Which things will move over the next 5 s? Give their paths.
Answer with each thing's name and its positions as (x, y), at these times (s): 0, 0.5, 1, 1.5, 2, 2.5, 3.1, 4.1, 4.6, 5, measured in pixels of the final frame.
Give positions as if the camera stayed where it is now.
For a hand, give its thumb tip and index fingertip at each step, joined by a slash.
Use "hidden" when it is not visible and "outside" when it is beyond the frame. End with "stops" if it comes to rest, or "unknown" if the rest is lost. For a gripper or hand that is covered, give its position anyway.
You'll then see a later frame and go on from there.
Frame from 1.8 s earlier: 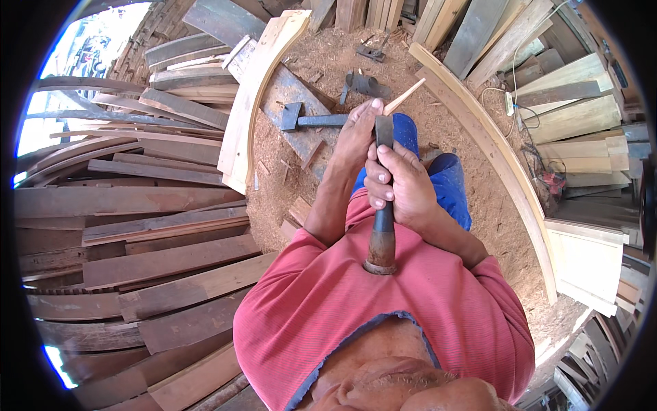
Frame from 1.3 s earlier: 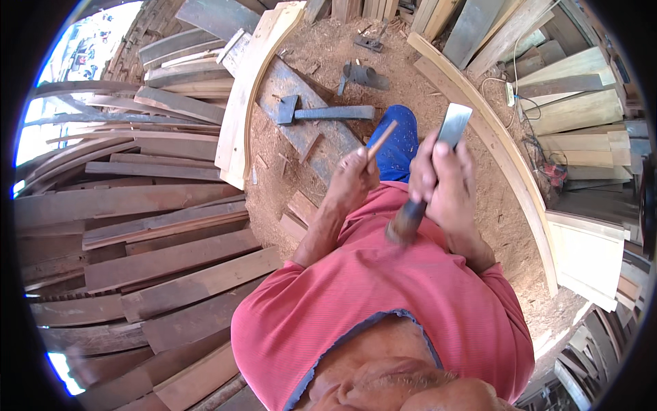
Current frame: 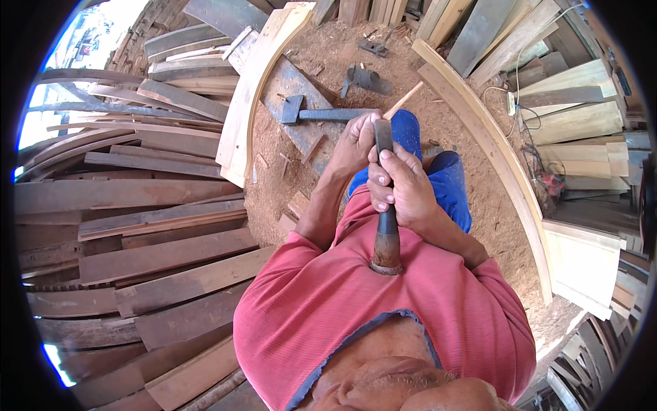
wood-handled chisel: (386, 200) (428, 155) (448, 153) (441, 179) (399, 206) (405, 211) (418, 207) (406, 206) (441, 173) (398, 200)
thin wooden peg: (401, 101) (399, 134) (422, 136) (440, 102) (420, 98) (414, 106) hidden (413, 102) (390, 119) (411, 100)
left hand: (376, 113)/(378, 133) (381, 145)/(386, 163) (411, 137)/(416, 158) (425, 109)/(436, 130) (400, 101)/(410, 121) (389, 119)/(394, 139) (404, 149)/(403, 161) (388, 119)/(391, 127) (370, 123)/(385, 147) (388, 108)/(399, 128)
right hand: (385, 151)/(373, 156) (421, 122)/(417, 120) (441, 125)/(437, 128) (461, 133)/(448, 131) (406, 152)/(396, 156) (409, 157)/(399, 163) (432, 164)/(418, 167) (407, 155)/(396, 164) (457, 130)/(442, 129) (405, 144)/(395, 152)

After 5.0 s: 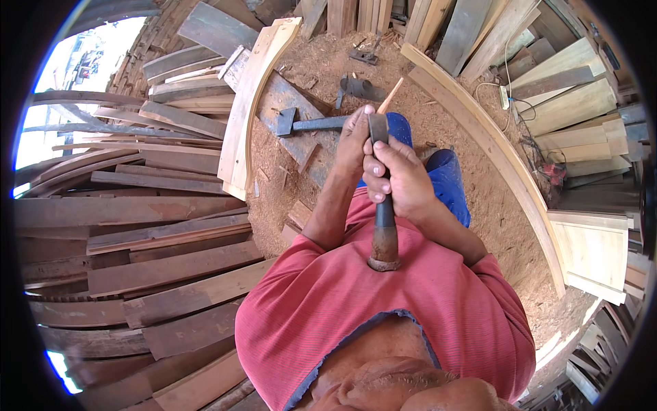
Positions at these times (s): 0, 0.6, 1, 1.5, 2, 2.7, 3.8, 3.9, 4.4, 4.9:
wood-handled chisel: (383, 195) (435, 165) (429, 150) (417, 165) (417, 195) (462, 173) (443, 156) (440, 148) (409, 143) (382, 146)
thin wooden peg: (389, 99) (370, 141) (396, 149) (388, 129) (389, 169) (435, 145) hidden hidden hidden hidden
small reddish wood block: (309, 159) (309, 159) (309, 159) (309, 159) (309, 159) hidden (332, 117) (338, 118) (331, 159) hidden
left hand: (367, 109)/(380, 127) (360, 148)/(372, 171) (383, 143)/(396, 166) (380, 139)/(387, 148) (380, 176)/(382, 178) (330, 150)/(317, 135) (341, 126)/(341, 114) (345, 127)/(346, 117) (336, 160)/(333, 162) (364, 167)/(345, 138)
right hand: (384, 140)/(375, 148) (446, 123)/(434, 128) (414, 119)/(409, 121) (428, 116)/(415, 116) (425, 141)/(415, 149) (444, 150)/(449, 160) (433, 137)/(431, 142) (428, 129)/(426, 134) (395, 123)/(393, 125) (369, 127)/(365, 123)

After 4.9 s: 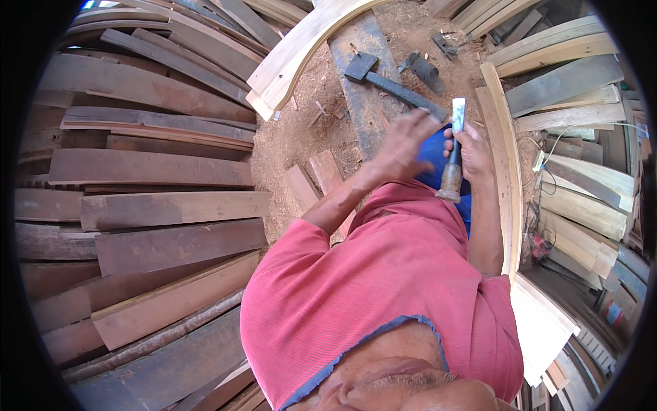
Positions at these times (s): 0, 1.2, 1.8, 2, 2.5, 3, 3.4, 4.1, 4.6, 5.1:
wood-handled chisel: (454, 152) (353, 96) (361, 81) (365, 85) (378, 89) (372, 86) (361, 122) (372, 116) (321, 128) (387, 100)
small reddish wood block: hidden (384, 112) (388, 126) (388, 126) (388, 126) (388, 126) (393, 126) (407, 125) (372, 141) (444, 117)
dark square-headed mallet: (382, 81) (382, 81) (390, 89) (393, 94) (432, 42) (502, 93) (492, 126) (438, 180) (497, 214) (466, 116)
left hand: (427, 161)/(430, 125) (367, 94)/(356, 88) (385, 80)/(375, 77) (391, 85)/(379, 78) (399, 91)/(388, 78) (397, 87)/(385, 76) (392, 125)/(397, 109) (395, 114)/(388, 83) (351, 110)/(337, 82) (409, 106)/(405, 83)
right hand: (455, 129)/(449, 121) (391, 129)/(394, 119) (409, 110)/(414, 96) (411, 117)/(416, 111) (443, 113)/(451, 99) (462, 124)/(476, 109) (468, 148)/(473, 137) (440, 199)/(443, 185) (485, 236)/(483, 218) (467, 122)/(442, 90)

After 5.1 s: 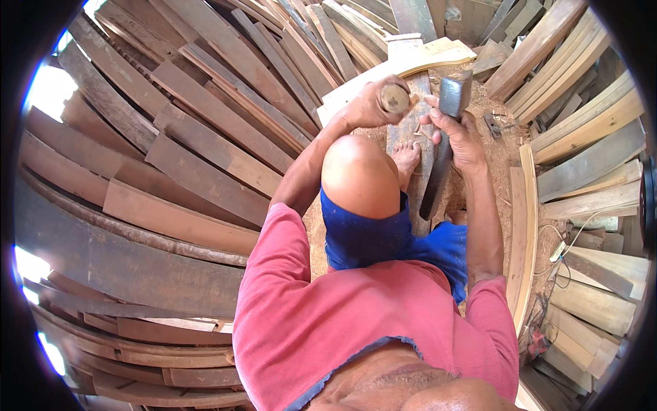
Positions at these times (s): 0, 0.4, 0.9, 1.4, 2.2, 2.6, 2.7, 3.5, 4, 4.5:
wood-handled chisel: (393, 102) (408, 109) (374, 117) (372, 121) (371, 102) (401, 97) (400, 98) (402, 117) (413, 135) (369, 94)
small reddish wood block: (414, 100) (413, 118) (412, 134) (411, 146) (409, 140) stops
dark square-headed mallet: (449, 123) (436, 112) (427, 134) (427, 137) (434, 123) (431, 77) (431, 75) (423, 92) (439, 115) (440, 146)
left hand: (407, 109)/(406, 93) (413, 121)/(416, 100) (386, 122)/(382, 112) (386, 127)/(383, 119) (393, 105)/(385, 95) (422, 104)/(415, 96) (421, 104)/(414, 97) (420, 117)/(418, 105) (429, 134)/(429, 120) (389, 95)/(381, 88)
right hand: (434, 109)/(430, 100) (421, 105)/(421, 106) (418, 147)/(417, 144) (416, 149)/(414, 143) (418, 132)/(426, 140) (429, 76)/(428, 87) (430, 73)/(429, 82) (424, 102)/(432, 94) (429, 123)/(438, 116) (425, 142)/(433, 143)

